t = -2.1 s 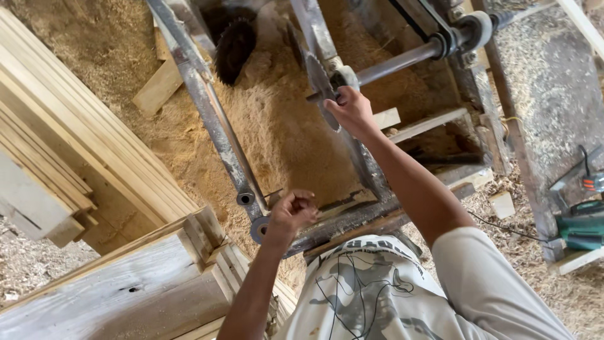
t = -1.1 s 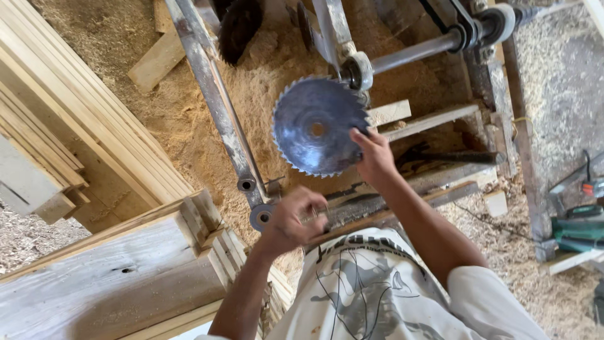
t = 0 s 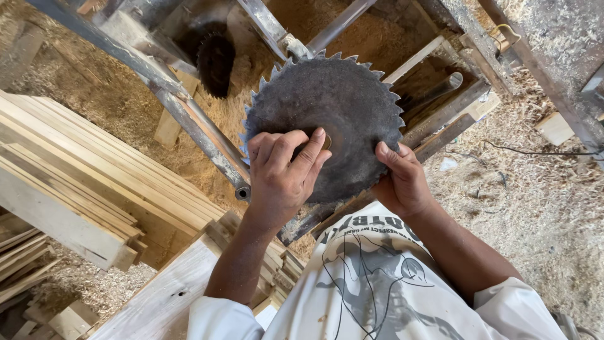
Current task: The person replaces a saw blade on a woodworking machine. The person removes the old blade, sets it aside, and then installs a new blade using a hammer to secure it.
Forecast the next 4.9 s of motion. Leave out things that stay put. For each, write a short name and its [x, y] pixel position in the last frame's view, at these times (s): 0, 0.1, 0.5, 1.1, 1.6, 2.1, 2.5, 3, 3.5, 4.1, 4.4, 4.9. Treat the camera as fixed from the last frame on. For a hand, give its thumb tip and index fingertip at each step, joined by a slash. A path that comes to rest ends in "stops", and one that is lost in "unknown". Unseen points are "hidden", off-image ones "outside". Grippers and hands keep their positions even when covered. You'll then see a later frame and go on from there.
toothed circular saw blade: [324, 130] [325, 129] [325, 130] [337, 131] [344, 131] [337, 129] [348, 126] [388, 126] [421, 120] [422, 121] [404, 121] [380, 132]
small metal bushing ring: [326, 141] [327, 140] [331, 142] [341, 142] [349, 141] [340, 135] [352, 134] [388, 141] [415, 132] [411, 132] [392, 129] [369, 140]
left hand: [332, 156]/[325, 132] [333, 156]/[327, 132] [334, 160]/[331, 134] [344, 160]/[345, 135] [353, 160]/[351, 130] [345, 151]/[334, 112] [355, 151]/[346, 128] [391, 157]/[378, 137] [426, 148]/[409, 129] [415, 140]/[404, 128] [391, 128]/[385, 130] [368, 134]/[289, 66]
right hand: [383, 144]/[367, 140] [386, 143]/[368, 136] [389, 156]/[369, 135] [401, 186]/[372, 141] [403, 184]/[375, 143] [396, 179]/[372, 145] [403, 179]/[378, 140] [424, 188]/[409, 142] [437, 193]/[427, 144] [436, 198]/[429, 147] [420, 195]/[417, 134] [400, 202]/[393, 145]

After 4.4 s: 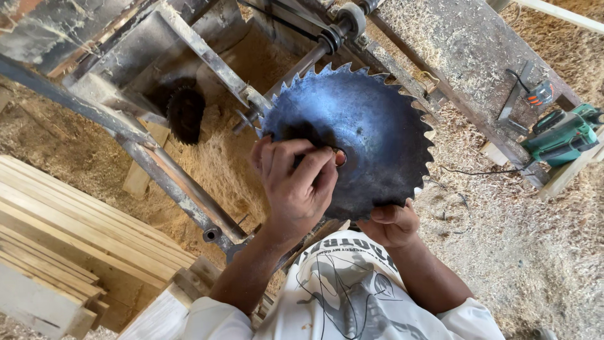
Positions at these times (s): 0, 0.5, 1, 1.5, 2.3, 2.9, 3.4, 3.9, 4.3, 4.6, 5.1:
toothed circular saw blade: [343, 147] [332, 159] [350, 195] [366, 215] [346, 217] [371, 203] [372, 204] [366, 203] stops
small metal bushing ring: [339, 157] [323, 169] [345, 203] [357, 220] [345, 216] [369, 206] [370, 207] [365, 208] stops
left hand: [339, 156]/[332, 158] [323, 165]/[245, 110] [348, 201]/[290, 156] [361, 222]/[313, 160] [344, 215]/[323, 175] [364, 204]/[350, 165] [365, 206]/[351, 166] [363, 207]/[348, 166] [364, 205]/[349, 165] stops
right hand: [375, 216]/[364, 161] [360, 225]/[347, 173] [386, 252]/[366, 216] [417, 231]/[380, 209] [393, 220]/[366, 219] [392, 206]/[394, 210] [373, 214]/[394, 207] [368, 211]/[399, 201] stops

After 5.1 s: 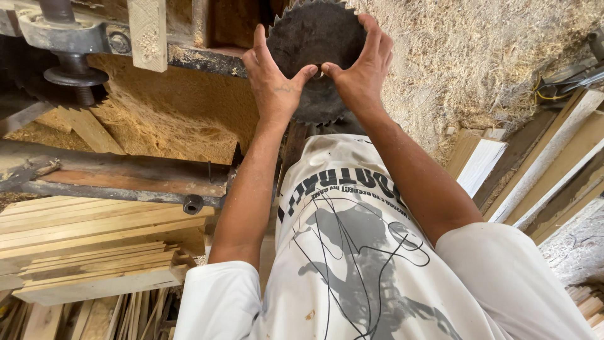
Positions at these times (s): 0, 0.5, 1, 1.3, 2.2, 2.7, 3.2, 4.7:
claw hammer with dark handle: hidden hidden hidden hidden hidden [357, 127] [343, 112] [352, 111]
left hand: [320, 66]/[256, 20] [315, 69]/[254, 22] [313, 68]/[247, 19] [312, 67]/[244, 19] [311, 64]/[249, 23] [310, 65]/[254, 27] [309, 64]/[254, 27] [314, 60]/[312, 36]
right hand: [325, 68]/[361, 18] [325, 68]/[360, 17] [331, 55]/[367, 10] [315, 10]/outside unknown

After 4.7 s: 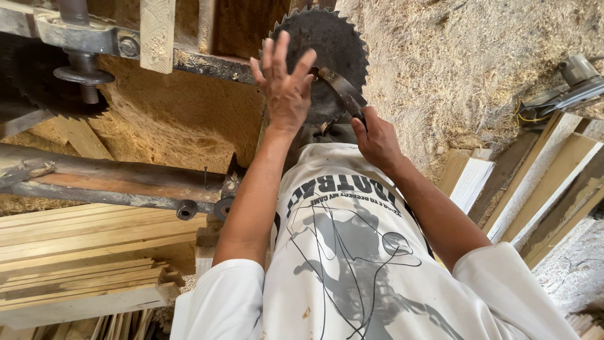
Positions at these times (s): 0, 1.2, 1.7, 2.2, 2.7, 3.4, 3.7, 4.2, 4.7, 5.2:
toothed circular saw blade: [315, 67] [315, 67] [315, 68] [314, 70] [315, 64] [351, 56] [366, 49] [373, 38] [362, 48] [369, 47]
claw hammer with dark handle: [353, 104] [365, 103] [363, 108] [351, 105] [396, 66] [421, 46] [426, 41] [431, 38] [423, 38] [449, 23]
left hand: [315, 66]/[314, 41] [320, 75]/[322, 65] [321, 75]/[322, 66] [320, 75]/[321, 64] [326, 70]/[325, 60] [217, 75]/[214, 68] [191, 127]/[189, 122] [223, 160]/[224, 158] [287, 118]/[278, 113] [309, 116]/[292, 116]
right hand: [350, 117]/[358, 117] [353, 115]/[359, 105] [354, 121]/[362, 120] [351, 120]/[363, 123] [369, 58]/[379, 63] [392, 37]/[410, 35] [404, 32]/[420, 27] [403, 25]/[417, 24] [399, 26]/[408, 29] [421, 2]/[425, 8]

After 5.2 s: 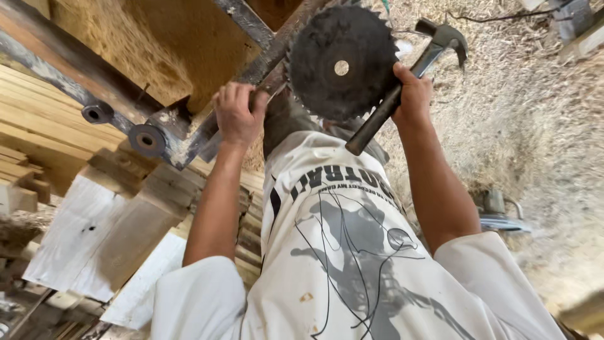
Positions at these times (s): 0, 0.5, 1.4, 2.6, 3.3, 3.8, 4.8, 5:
toothed circular saw blade: [343, 64] [340, 59] [317, 56] [294, 48] stops
claw hammer with dark handle: [406, 83] [413, 69] [379, 78] [346, 95] [348, 93] [378, 109] [320, 95] [322, 98]
left hand: [265, 92]/[251, 83] [264, 109]/[248, 92] [228, 74]/[228, 60] [295, 56]/[299, 37] [301, 57]/[302, 43] [297, 59]/[298, 46] stops
right hand: [394, 54]/[396, 61] [395, 50]/[404, 53] [370, 49]/[372, 55] [345, 61]/[352, 69] [348, 60]/[354, 69] [359, 103]/[363, 107] [310, 102]/[322, 109] [312, 105]/[323, 108]

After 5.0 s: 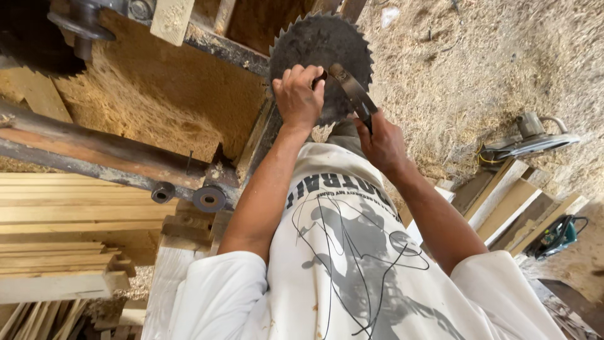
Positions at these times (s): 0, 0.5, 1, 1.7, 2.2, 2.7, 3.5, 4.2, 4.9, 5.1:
claw hammer with dark handle: [360, 104] [365, 101] [367, 101] [369, 99] [361, 103] [362, 100] [365, 103] [397, 75] [391, 66] [390, 65]
left hand: [324, 80]/[322, 69] [325, 81]/[323, 69] [326, 82]/[324, 67] [321, 82]/[327, 63] [331, 82]/[323, 68] [330, 83]/[324, 67] [329, 85]/[326, 68] [319, 73]/[313, 69] [280, 61]/[280, 55] [279, 59]/[278, 51]
right hand: [354, 114]/[363, 113] [360, 109]/[368, 99] [360, 111]/[365, 104] [361, 113]/[367, 110] [353, 117]/[362, 109] [357, 114]/[365, 108] [356, 119]/[364, 116] [376, 70]/[388, 68] [371, 57]/[382, 64] [371, 57]/[382, 64]

